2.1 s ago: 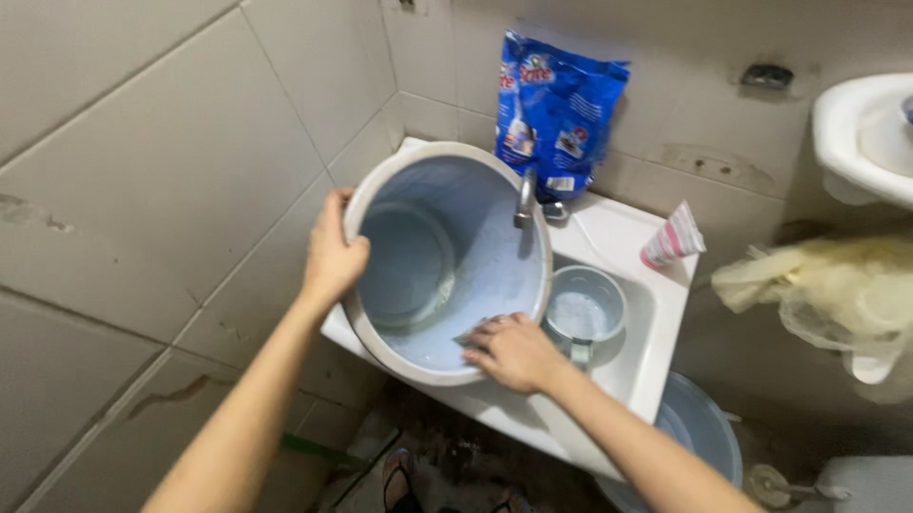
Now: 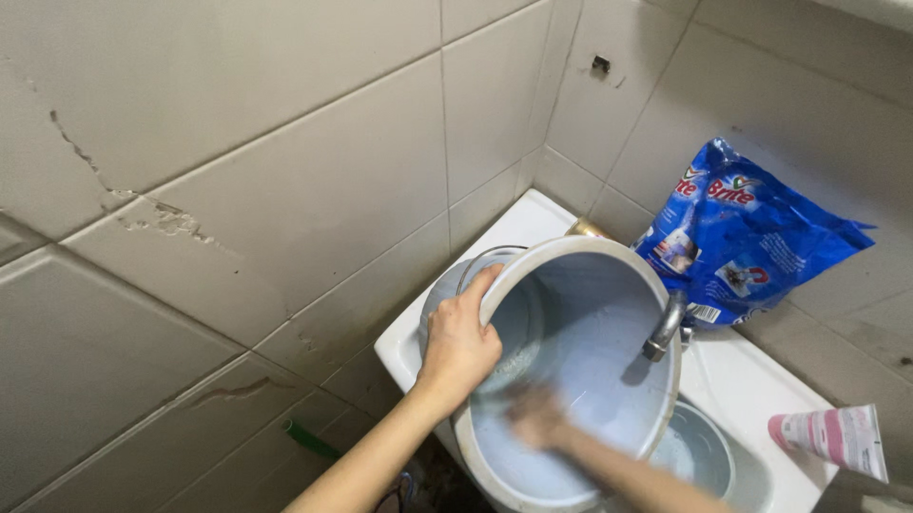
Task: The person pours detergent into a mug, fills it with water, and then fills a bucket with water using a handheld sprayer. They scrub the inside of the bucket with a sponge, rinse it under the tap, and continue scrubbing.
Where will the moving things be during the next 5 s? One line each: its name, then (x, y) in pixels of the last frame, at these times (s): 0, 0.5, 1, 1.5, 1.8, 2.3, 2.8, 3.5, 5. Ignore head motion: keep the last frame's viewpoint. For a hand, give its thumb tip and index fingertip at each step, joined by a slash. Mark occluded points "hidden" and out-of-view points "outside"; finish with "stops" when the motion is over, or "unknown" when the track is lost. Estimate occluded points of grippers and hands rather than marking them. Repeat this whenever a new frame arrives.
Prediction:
light blue plastic bucket: (556, 370) (548, 373) (549, 360) (545, 362) (542, 357) (539, 347) (541, 349) (548, 373) (496, 326)
gray-green scouring sponge: (525, 398) hidden hidden hidden hidden hidden (691, 395) (667, 431) hidden
left hand: (480, 328)/(497, 266) (479, 326)/(497, 265) (479, 318)/(493, 260) (482, 315)/(498, 261) (477, 306)/(495, 252) (474, 304)/(489, 252) (472, 306)/(485, 252) (475, 325)/(486, 266) (424, 333)/(408, 299)
right hand: (497, 389)/(505, 354) (601, 386)/(587, 341) (512, 455)/(489, 423) (504, 442)/(494, 423) (549, 455)/(522, 437) (498, 440)/(488, 434) (712, 401)/(704, 388) (656, 408)/(667, 404) (457, 418)/(441, 396)

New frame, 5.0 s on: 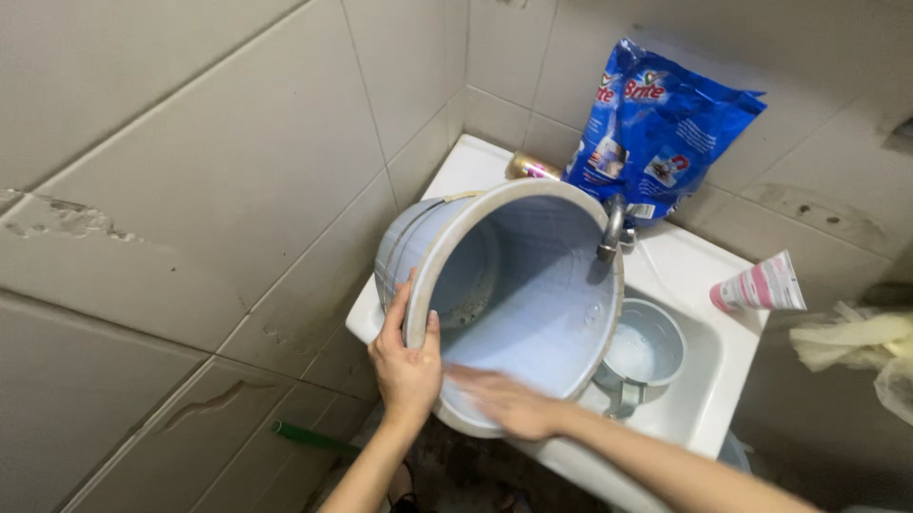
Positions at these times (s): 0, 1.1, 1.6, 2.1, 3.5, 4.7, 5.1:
gray-green scouring sponge: hidden (543, 271) hidden hidden hidden (542, 285) (540, 308)
left hand: (432, 316)/(411, 283) (442, 317)/(422, 280) (438, 318)/(421, 276) (430, 318)/(409, 275) (421, 316)/(412, 263) (424, 330)/(415, 269) (422, 328)/(410, 273)
right hand: (470, 392)/(451, 372) (533, 297)/(538, 291) (400, 356)/(399, 357) (517, 274)/(503, 245) (388, 313)/(384, 309) (537, 332)/(531, 288) (425, 360)/(407, 356)

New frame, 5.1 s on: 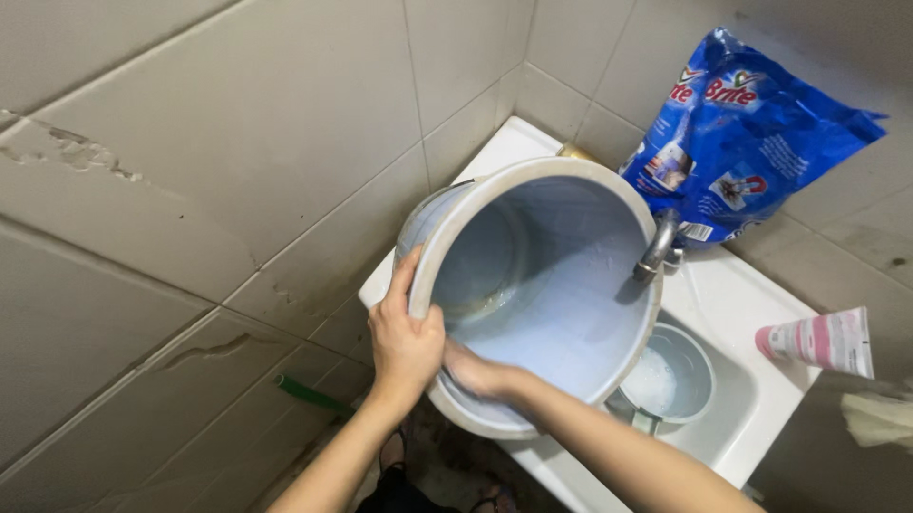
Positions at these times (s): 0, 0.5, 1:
light blue plastic bucket: (531, 294) (529, 275) (560, 265)
gray-green scouring sponge: (559, 296) (552, 334) (551, 357)
left hand: (427, 310)/(420, 249) (431, 309)/(415, 246) (489, 191)/(510, 133)
right hand: (431, 340)/(413, 333) (570, 370)/(546, 340) (573, 387)/(539, 358)

